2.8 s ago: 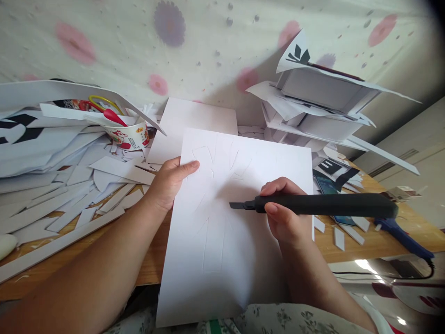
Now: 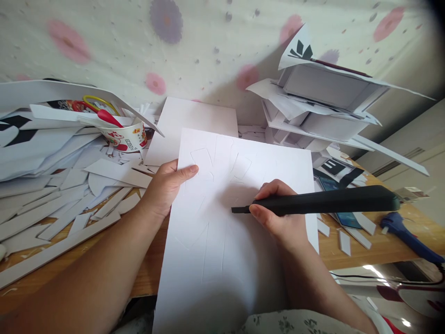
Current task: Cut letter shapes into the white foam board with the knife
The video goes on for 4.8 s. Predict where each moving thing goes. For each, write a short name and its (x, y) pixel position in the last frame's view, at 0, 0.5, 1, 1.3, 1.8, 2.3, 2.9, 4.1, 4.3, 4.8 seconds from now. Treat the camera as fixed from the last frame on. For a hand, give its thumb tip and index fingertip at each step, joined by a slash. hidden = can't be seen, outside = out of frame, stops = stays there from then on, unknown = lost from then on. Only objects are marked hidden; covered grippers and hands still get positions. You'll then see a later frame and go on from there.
white foam board with scored letter outlines: (239, 223) (240, 223) (238, 224) (238, 227) (238, 230) stops
black utility knife: (316, 202) (317, 199) (314, 200) (322, 215) (317, 255) (307, 264) (308, 261) (310, 278) (313, 281) (317, 286)
right hand: (250, 207)/(262, 206) (255, 204)/(264, 202) (255, 200)/(265, 200) (271, 207)/(277, 207) (258, 219)/(261, 212) (253, 222)/(256, 217) (256, 225)/(257, 217) (260, 236)/(262, 229) (263, 238)/(265, 232) (266, 242)/(268, 237)

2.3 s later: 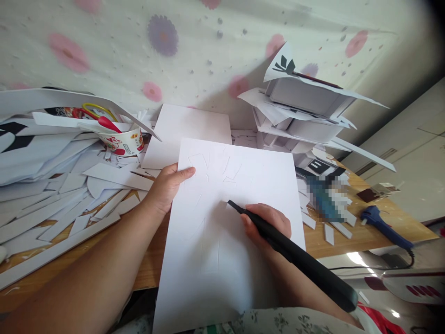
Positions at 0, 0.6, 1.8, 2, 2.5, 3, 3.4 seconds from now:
black utility knife: (292, 251) (294, 249) (295, 263) (297, 266) (301, 270) (306, 277) (312, 251)
right hand: (244, 215)/(246, 210) (246, 218)/(247, 211) (250, 227)/(251, 220) (253, 229)/(254, 223) (255, 232)/(257, 227) (260, 238)/(260, 231) (271, 225)/(272, 216)

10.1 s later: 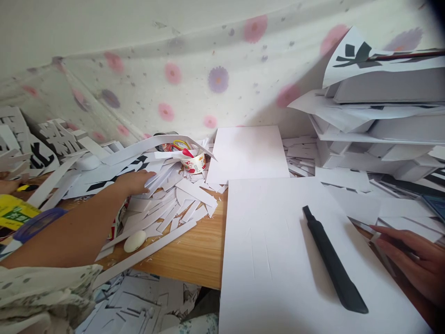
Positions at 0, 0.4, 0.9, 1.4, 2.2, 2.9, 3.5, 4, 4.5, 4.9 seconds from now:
white foam board with scored letter outlines: (292, 249) (292, 249) (292, 249) (292, 249) (285, 234) (294, 239) (291, 244) (292, 240) stops
black utility knife: (332, 261) (332, 261) (332, 261) (332, 261) (332, 261) (353, 279) (415, 310) (431, 265) outside (433, 238)

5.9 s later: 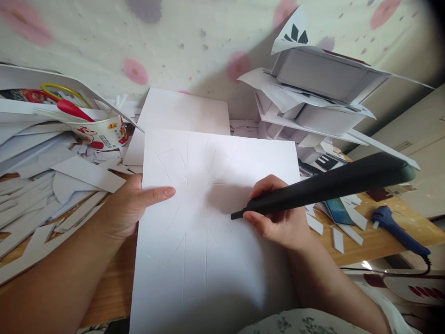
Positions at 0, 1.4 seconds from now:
black utility knife: (323, 187) (311, 178)
right hand: (242, 215)/(257, 202) (254, 204)/(259, 193)

